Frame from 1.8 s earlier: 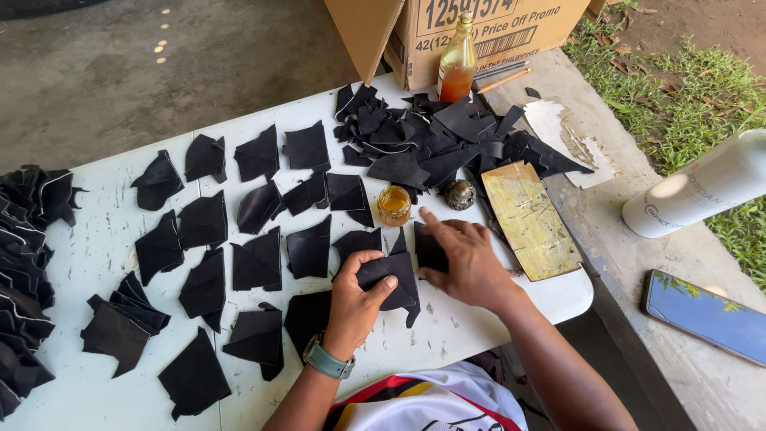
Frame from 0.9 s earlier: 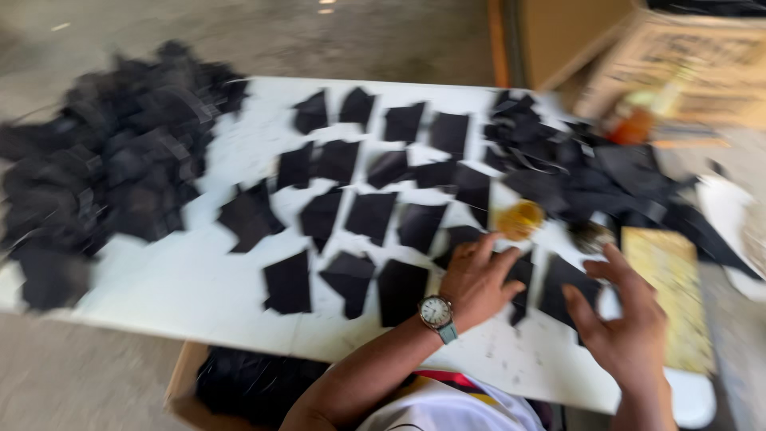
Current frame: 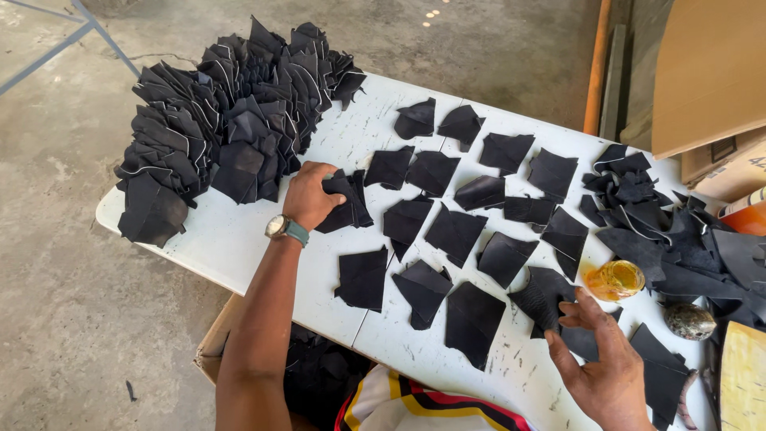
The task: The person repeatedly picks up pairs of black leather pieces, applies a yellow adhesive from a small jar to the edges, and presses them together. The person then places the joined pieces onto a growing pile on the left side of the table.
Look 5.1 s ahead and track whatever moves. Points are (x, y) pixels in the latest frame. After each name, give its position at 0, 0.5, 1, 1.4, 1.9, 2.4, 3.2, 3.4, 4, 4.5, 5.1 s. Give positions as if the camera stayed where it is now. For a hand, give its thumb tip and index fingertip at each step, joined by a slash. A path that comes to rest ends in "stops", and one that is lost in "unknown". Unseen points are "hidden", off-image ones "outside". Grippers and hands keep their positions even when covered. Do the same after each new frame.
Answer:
small stack of black leather pieces: (336, 199) (379, 228) (553, 284) (555, 291) (542, 289) (545, 303) (547, 316) (541, 319) (590, 419) (574, 343) (564, 339)
left hand: (340, 200)/(333, 174) (365, 215)/(362, 199) (551, 310)/(547, 260) (542, 302)/(548, 266) (547, 311)/(554, 281) (542, 321)/(553, 294) (540, 323)/(543, 295) (546, 341)/(559, 317) (559, 426)/(574, 426) (565, 352)/(591, 313) (563, 348)/(575, 309)
right hand: (549, 338)/(584, 291) (531, 332)/(565, 281) (556, 310)/(613, 264) (576, 354)/(645, 312) (576, 345)/(625, 310) (573, 357)/(625, 312) (558, 373)/(613, 303) (623, 353)/(663, 309) (606, 320)/(614, 292) outside/(710, 373) (610, 375)/(660, 322)

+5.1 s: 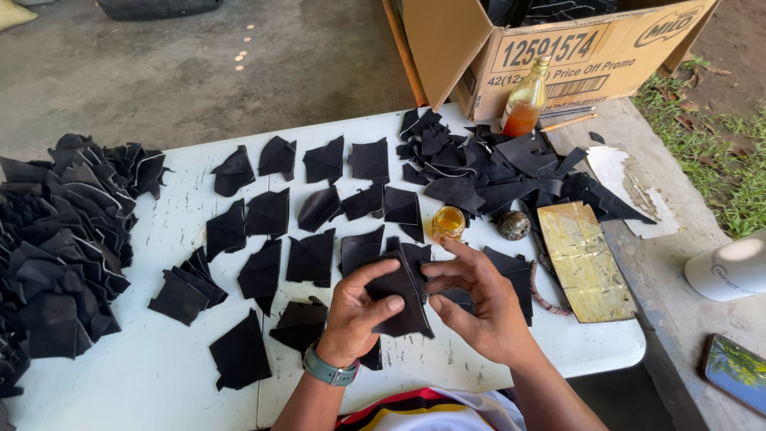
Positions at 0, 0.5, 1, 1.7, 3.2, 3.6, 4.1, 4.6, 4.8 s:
small stack of black leather pieces: (399, 296) (387, 290) (392, 312) (391, 314) (389, 306) (382, 281) (372, 272) stops
left hand: (402, 303)/(400, 267) (390, 297)/(386, 258) (391, 322)/(397, 279) (388, 323)/(394, 281) (389, 306)/(384, 278) (392, 292)/(387, 272) (378, 298)/(373, 265) stops
right hand: (435, 304)/(445, 244) (427, 340)/(433, 277) (436, 317)/(418, 256) (437, 313)/(420, 255) (417, 343)/(407, 292) (409, 323)/(423, 262) (462, 243)/(459, 220) (449, 238)/(450, 210) (418, 321)/(403, 255)

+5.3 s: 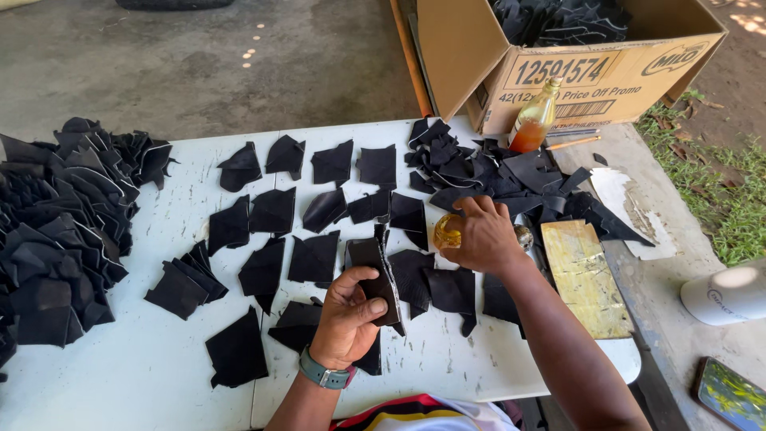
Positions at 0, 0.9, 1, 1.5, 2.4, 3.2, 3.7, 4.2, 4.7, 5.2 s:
small stack of black leather pieces: (373, 278) (392, 283) (395, 283) (399, 294) (389, 281) (377, 283) (378, 286) (396, 304) (402, 310) (404, 317)
left hand: (380, 306)/(374, 274) (390, 304)/(386, 270) (390, 303)/(387, 269) (392, 315)/(395, 276) (384, 303)/(378, 271) (379, 306)/(372, 272) (377, 312)/(372, 278) (391, 310)/(397, 289) (392, 308)/(397, 289) (386, 314)/(393, 295)
right hand: (445, 254)/(451, 226) (438, 352)/(417, 309) (432, 332)/(419, 286) (431, 337)/(416, 289) (428, 370)/(418, 337) (459, 254)/(464, 222) (438, 426)/(409, 375) (425, 349)/(415, 304) (426, 348)/(420, 296) (437, 324)/(438, 273)

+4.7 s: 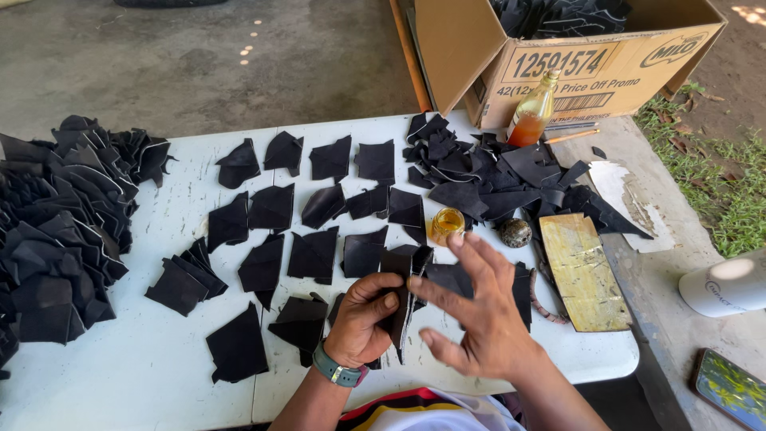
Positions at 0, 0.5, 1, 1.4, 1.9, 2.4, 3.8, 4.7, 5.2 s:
small stack of black leather pieces: (401, 296) (404, 302) (395, 278) (511, 320) (590, 335) (496, 342) (536, 347) stops
small stack of black leather pieces: (180, 286) (180, 286) (180, 286) (180, 286) (180, 286) (180, 286) (275, 312) (398, 287) (450, 343)
glue-stained yellow board: (584, 272) (584, 272) (584, 272) (584, 272) (597, 237) (558, 249) (585, 259) stops
left hand: (391, 297)/(396, 279) (386, 303)/(392, 284) (377, 286)/(373, 254) (454, 338)/(466, 331) (558, 365)/(559, 360) (493, 343)/(508, 326) (261, 307)/(261, 285) (394, 282)/(408, 268) (438, 350)/(442, 332)
right hand: (425, 334)/(419, 284) (435, 311)/(437, 261) (443, 346)/(440, 302) (565, 300)/(591, 246) (572, 303)/(590, 250) (549, 280)/(560, 243) (389, 317)/(405, 242) (442, 332)/(439, 249) (480, 334)/(499, 270)

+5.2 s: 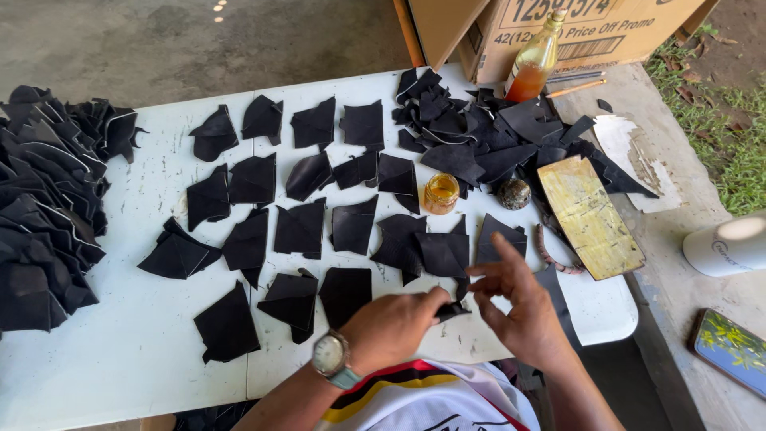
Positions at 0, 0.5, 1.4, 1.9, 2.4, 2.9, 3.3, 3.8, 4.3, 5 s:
small stack of black leather pieces: (449, 310) (453, 344) (380, 276) (387, 284) (386, 286) (386, 286) (374, 278) (373, 266) (385, 268) (380, 264)
left hand: (436, 317)/(440, 299) (436, 339)/(437, 336) (387, 274)/(373, 227) (389, 280)/(393, 245) (387, 281)/(392, 245) (389, 277)/(391, 244) (376, 274)/(375, 256) (372, 279)/(371, 249) (386, 285)/(385, 250) (378, 276)/(375, 248)
right hand: (479, 300)/(498, 234) (490, 260)/(497, 222) (474, 228)/(469, 194) (441, 298)/(419, 257) (434, 315)/(408, 266) (419, 314)/(401, 270) (455, 225)/(455, 196) (445, 219)/(444, 192) (431, 316)/(416, 262) (443, 252)/(440, 226)

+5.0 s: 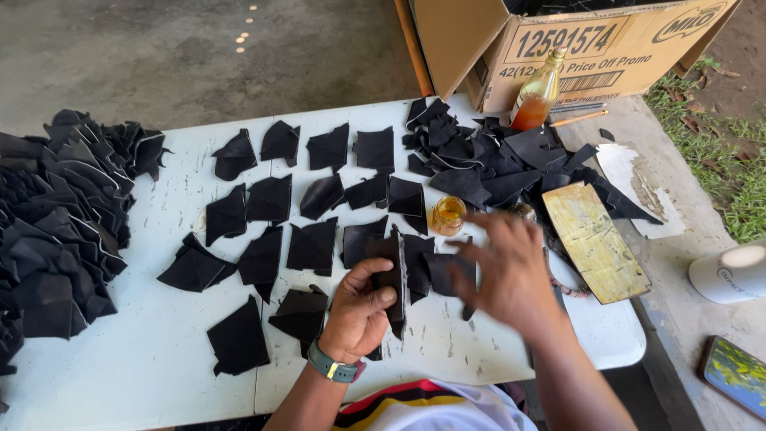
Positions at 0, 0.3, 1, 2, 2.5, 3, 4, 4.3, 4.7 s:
small stack of black leather pieces: (390, 279) (388, 271) (373, 263) (383, 251) (384, 255) (389, 259) (398, 278) (406, 305) (408, 295)
left hand: (388, 290)/(386, 263) (390, 299)/(387, 262) (385, 298)/(379, 260) (405, 304)/(393, 248) (402, 304)/(392, 248) (404, 308)/(397, 252) (397, 303)/(399, 264) (396, 322)/(406, 270) (423, 311)/(424, 277)
right hand: (453, 269)/(450, 243) (461, 229)/(452, 207) (466, 245)/(458, 216) (453, 349)/(425, 298) (443, 357)/(429, 316) (448, 359)/(426, 317) (438, 375)/(420, 328) (436, 333)/(427, 285) (514, 260)/(524, 206)

